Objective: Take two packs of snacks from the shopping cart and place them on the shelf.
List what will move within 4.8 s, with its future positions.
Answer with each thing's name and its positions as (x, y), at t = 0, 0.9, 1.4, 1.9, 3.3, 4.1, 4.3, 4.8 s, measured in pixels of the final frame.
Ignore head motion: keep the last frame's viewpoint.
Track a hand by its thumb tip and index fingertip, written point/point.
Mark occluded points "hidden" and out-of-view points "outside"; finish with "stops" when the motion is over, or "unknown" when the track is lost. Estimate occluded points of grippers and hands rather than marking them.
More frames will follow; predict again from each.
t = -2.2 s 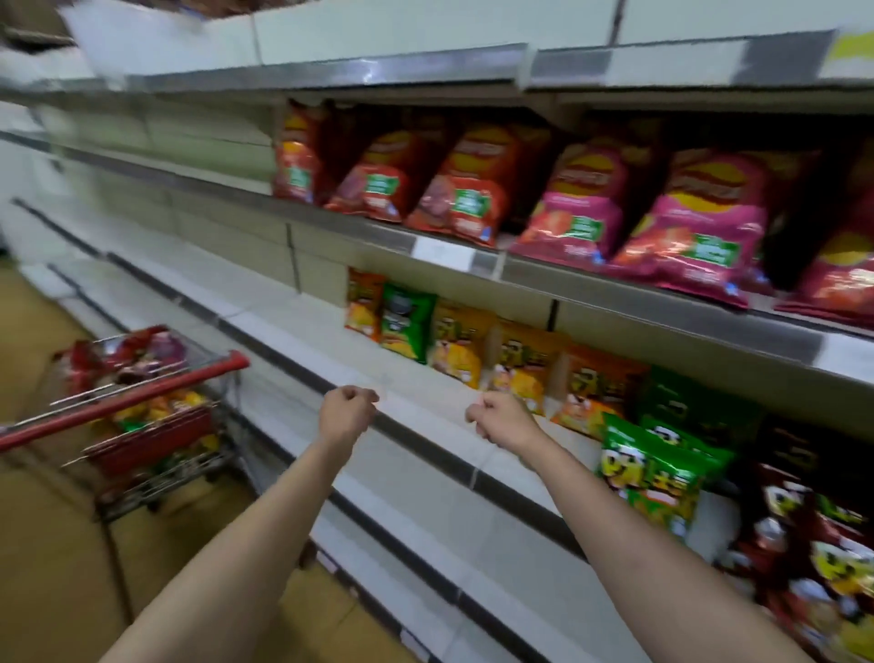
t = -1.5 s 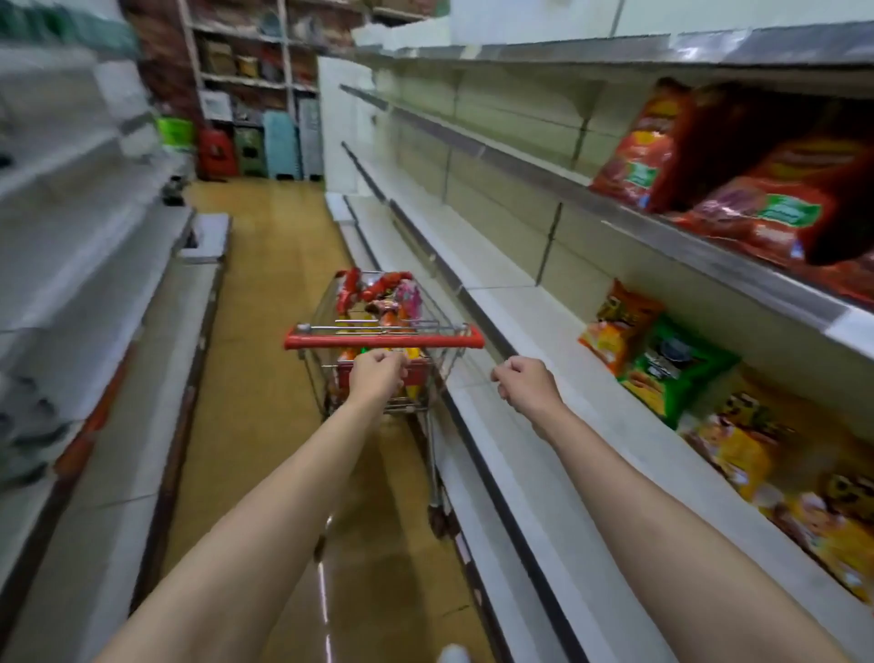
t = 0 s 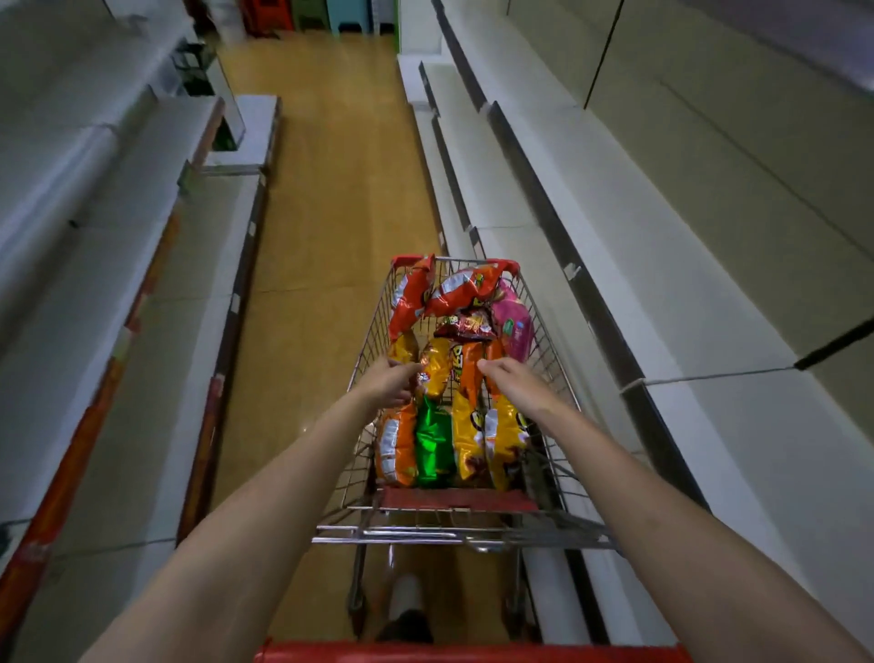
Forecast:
green chip bag: (433, 440) (433, 440) (439, 429) (438, 421) (373, 371) (262, 320) (239, 306) (276, 324)
yellow snack bag: (467, 437) (467, 437) (469, 444) (470, 431) (447, 371) (420, 341) (433, 333) (459, 367)
left hand: (421, 364)/(413, 374) (433, 416)/(422, 418) (434, 412)/(426, 412) (434, 417)/(428, 419) (411, 310)/(363, 260) (279, 317)/(333, 288) (261, 285)/(313, 277) (291, 279)/(339, 289)
right hand: (476, 357)/(480, 364) (450, 412)/(462, 399) (453, 413)/(454, 405) (464, 418)/(454, 414) (431, 314)/(442, 339) (434, 247)/(440, 256) (465, 230)/(458, 232) (451, 227)/(471, 241)

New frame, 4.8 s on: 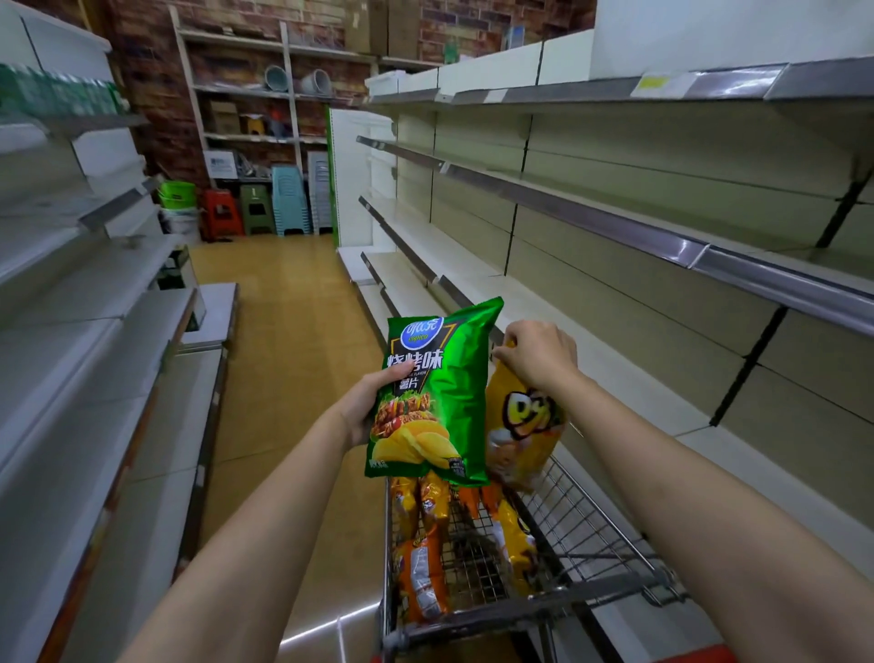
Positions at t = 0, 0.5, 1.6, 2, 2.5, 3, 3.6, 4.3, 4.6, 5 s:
green chip bag: (433, 396) (428, 417) (559, 389) (717, 494) outside outside outside outside outside outside
yellow snack bag: (523, 421) (521, 411) (652, 381) outside outside outside outside outside outside outside
left hand: (426, 375)/(431, 389) (419, 398)/(430, 407) (534, 366)/(554, 385) (709, 459)/(704, 480) outside outside outside outside outside outside
right hand: (495, 342)/(507, 349) (524, 329)/(517, 323) (631, 401)/(694, 403) (817, 524)/(827, 493) outside outside outside outside outside outside

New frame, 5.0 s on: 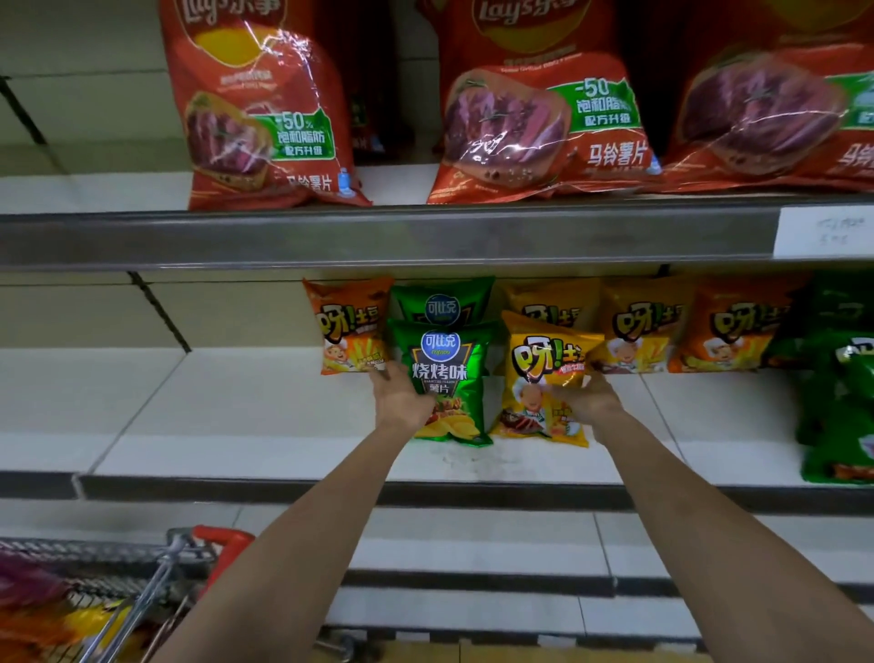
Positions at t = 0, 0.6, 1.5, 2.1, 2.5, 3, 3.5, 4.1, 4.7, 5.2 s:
yellow snack bag: (98, 629) (98, 629) (98, 629) (98, 629) (98, 629) (98, 629) (108, 627) outside outside outside
left hand: (435, 392)/(400, 367) (381, 430)/(356, 423) outside outside outside outside outside outside outside outside
right hand: (537, 386)/(569, 369) (478, 447)/(490, 432) outside outside outside outside/(99, 622) (131, 651)/(102, 616) outside/(83, 641) outside outside

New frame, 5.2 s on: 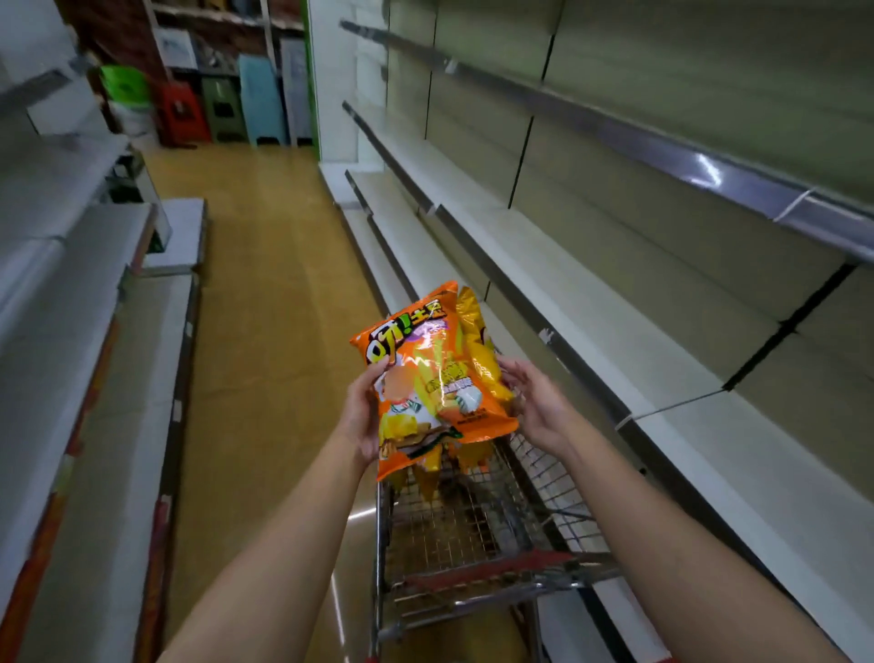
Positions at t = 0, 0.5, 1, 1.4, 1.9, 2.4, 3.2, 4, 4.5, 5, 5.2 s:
orange snack bag: (430, 379) (467, 364) (516, 343) (718, 451) outside outside outside outside outside outside outside
yellow snack bag: (482, 358) (521, 344) (642, 390) (844, 536) outside hidden hidden outside outside outside outside
right hand: (505, 359)/(483, 361) (541, 354)/(506, 375) (644, 388)/(684, 371) (782, 504)/(826, 464) outside unknown

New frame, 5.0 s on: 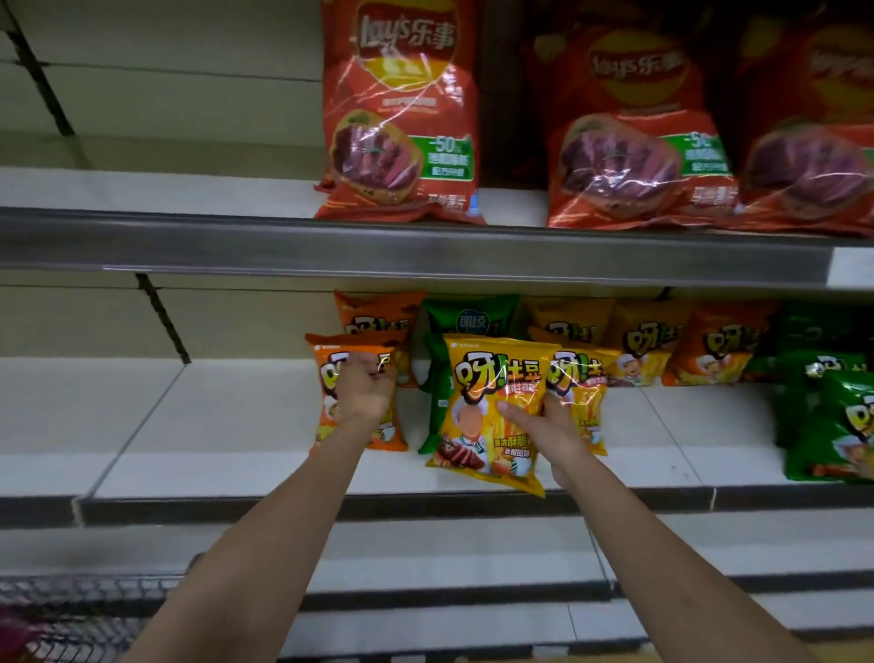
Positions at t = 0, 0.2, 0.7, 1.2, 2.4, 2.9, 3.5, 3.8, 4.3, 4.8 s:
yellow snack bag: (493, 413) (564, 418) (744, 411) (746, 394) (721, 424) hidden hidden hidden hidden hidden
left hand: (388, 373)/(376, 363) (464, 379)/(455, 370) (685, 422)/(634, 388) (711, 408)/(663, 390) (212, 568)/(240, 560) outside outside outside outside outside
right hand: (497, 401)/(512, 388) (542, 407)/(559, 394) (682, 405)/(681, 399) (675, 402)/(681, 392) (376, 487)/(379, 498) outside outside outside outside outside

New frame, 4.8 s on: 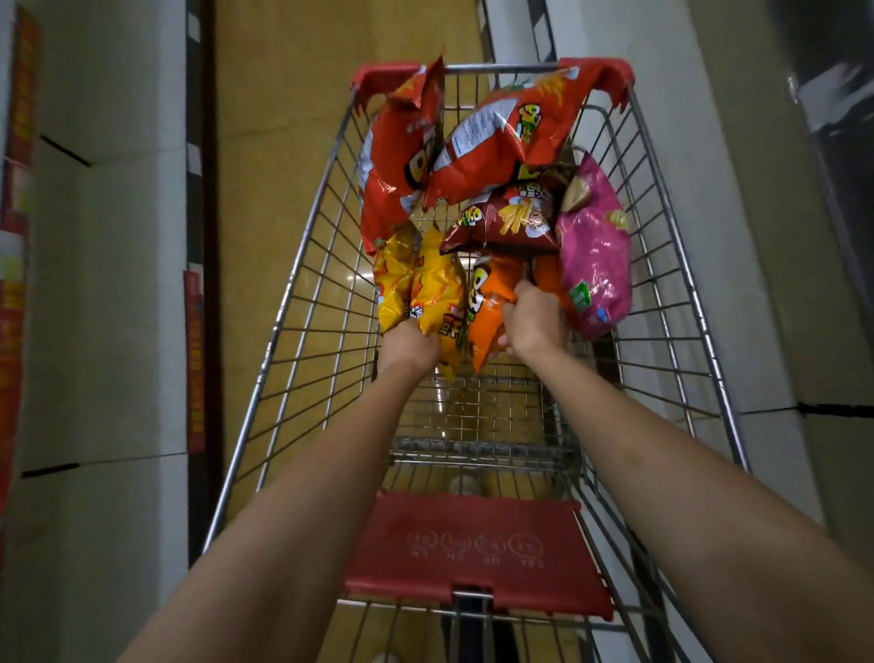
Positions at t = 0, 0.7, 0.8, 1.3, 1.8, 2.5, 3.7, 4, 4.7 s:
yellow snack bag: (438, 294) (384, 383) (368, 393) outside hidden hidden hidden hidden hidden
orange snack bag: (493, 308) (497, 422) (489, 459) outside outside hidden hidden hidden hidden
left hand: (428, 332)/(427, 343) (323, 340)/(323, 341) (297, 349)/(292, 354) unknown
right hand: (506, 299)/(506, 301) (506, 381)/(518, 409) (488, 404)/(507, 426) (263, 627)/(195, 436) unknown

